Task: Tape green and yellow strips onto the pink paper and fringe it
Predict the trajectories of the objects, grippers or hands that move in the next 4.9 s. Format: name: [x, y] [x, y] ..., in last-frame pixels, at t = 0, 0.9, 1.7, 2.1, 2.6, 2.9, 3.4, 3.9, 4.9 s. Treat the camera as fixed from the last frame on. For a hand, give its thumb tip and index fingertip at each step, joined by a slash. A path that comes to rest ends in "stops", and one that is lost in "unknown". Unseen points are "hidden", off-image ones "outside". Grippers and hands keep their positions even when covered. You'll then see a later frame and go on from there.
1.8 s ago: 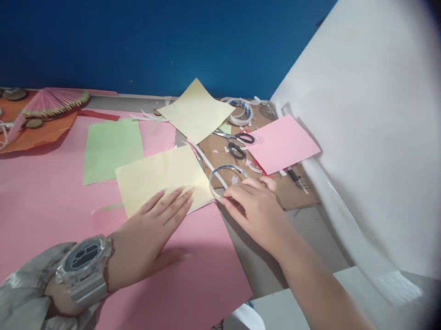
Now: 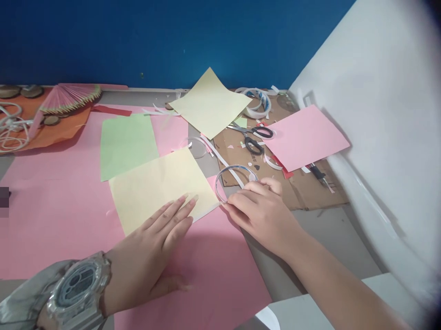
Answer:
thin double-sided tape roll: [236, 184] [235, 185] [235, 185] [236, 185] [235, 185] [236, 184] [238, 185] [238, 188] [235, 194]
left hand: [191, 272]/[198, 218] [192, 268]/[199, 221] [194, 265]/[202, 217] [199, 267]/[204, 216] [204, 256]/[209, 213] [205, 254]/[210, 211] [208, 258]/[211, 205] [208, 256]/[211, 203] [207, 253]/[210, 202]
right hand: [231, 201]/[236, 211] [228, 201]/[235, 213] [229, 200]/[236, 213] [230, 202]/[235, 213] [228, 203]/[232, 212] [229, 204]/[231, 211] [231, 201]/[235, 211] [232, 205]/[237, 217] [237, 211]/[240, 226]

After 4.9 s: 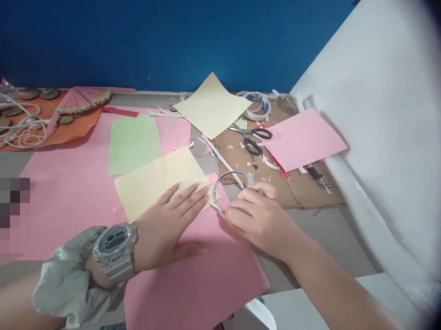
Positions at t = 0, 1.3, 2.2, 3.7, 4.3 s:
thin double-sided tape roll: [233, 191] [229, 198] [239, 186] stops
left hand: [206, 246]/[210, 199] [205, 246]/[209, 198] [207, 251]/[208, 197] [204, 273]/[215, 206] [204, 273]/[213, 208]
right hand: [234, 207]/[237, 221] [231, 215]/[237, 228] [231, 198]/[238, 208] stops

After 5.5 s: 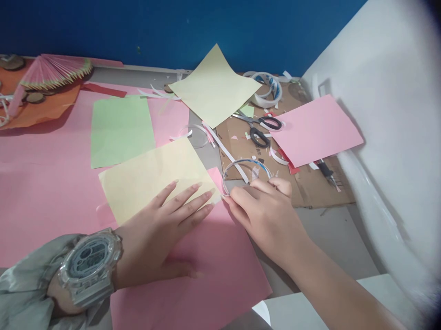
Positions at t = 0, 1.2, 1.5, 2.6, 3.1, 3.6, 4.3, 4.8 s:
left hand: [200, 266]/[213, 205] [204, 254]/[217, 205] [208, 258]/[218, 204] [211, 251]/[222, 200] [209, 252]/[221, 201] unknown
right hand: [238, 198]/[244, 212] [238, 197]/[242, 211] [239, 198]/[240, 210] [239, 196]/[242, 211] [240, 195]/[244, 210] [241, 195]/[241, 206] [246, 196]/[242, 208] [245, 195]/[238, 204]

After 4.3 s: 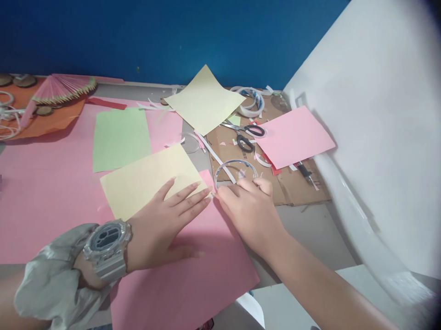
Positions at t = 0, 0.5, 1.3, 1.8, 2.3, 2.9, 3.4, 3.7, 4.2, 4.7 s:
thin double-sided tape roll: [236, 179] [234, 177] [235, 174] [229, 181] [228, 168] [243, 226] [226, 209] [217, 202] [214, 200] [214, 200]
pale yellow rectangular paper sheet: [156, 187] [154, 190] [155, 189] [157, 178] [160, 174] [168, 296] [146, 264] [152, 258] [151, 249] [151, 247]
left hand: [201, 248]/[212, 200] [205, 248]/[212, 199] [209, 234]/[216, 194] [192, 200]/[212, 178] [207, 188]/[204, 189] [196, 231]/[194, 252] [185, 195]/[182, 206] [178, 191]/[173, 205] stops
right hand: [233, 195]/[229, 206] [232, 195]/[226, 203] [226, 194]/[227, 200] [223, 188]/[214, 185] [226, 176]/[221, 181] [228, 188]/[233, 194] [216, 191]/[216, 198] [212, 179]/[210, 188] [249, 139]/[248, 129] [260, 135]/[257, 138]

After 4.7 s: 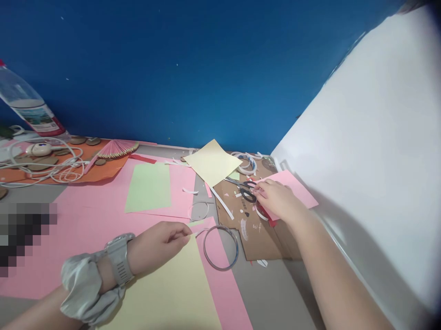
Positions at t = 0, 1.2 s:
pale yellow rectangular paper sheet: [162, 293] [169, 283]
right hand: [257, 190]/[255, 192] [263, 185]/[254, 182]

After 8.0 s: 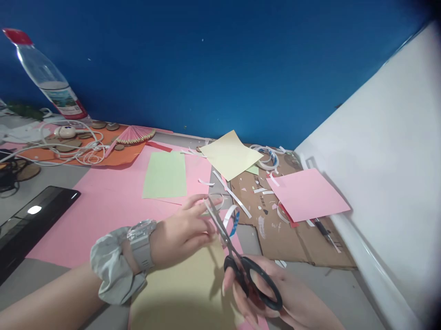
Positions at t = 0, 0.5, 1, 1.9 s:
thin double-sided tape roll: [227, 223] [226, 229] [220, 220] [217, 220]
black-handled scissors: [232, 252] [222, 278] [291, 211] [278, 191]
left hand: [209, 235]/[214, 244] [217, 249]/[223, 251] [212, 244]/[219, 249] [212, 246]/[221, 255]
right hand: [246, 268]/[226, 290] [233, 323]/[215, 323] [294, 220]/[297, 222] [210, 229]/[220, 241]

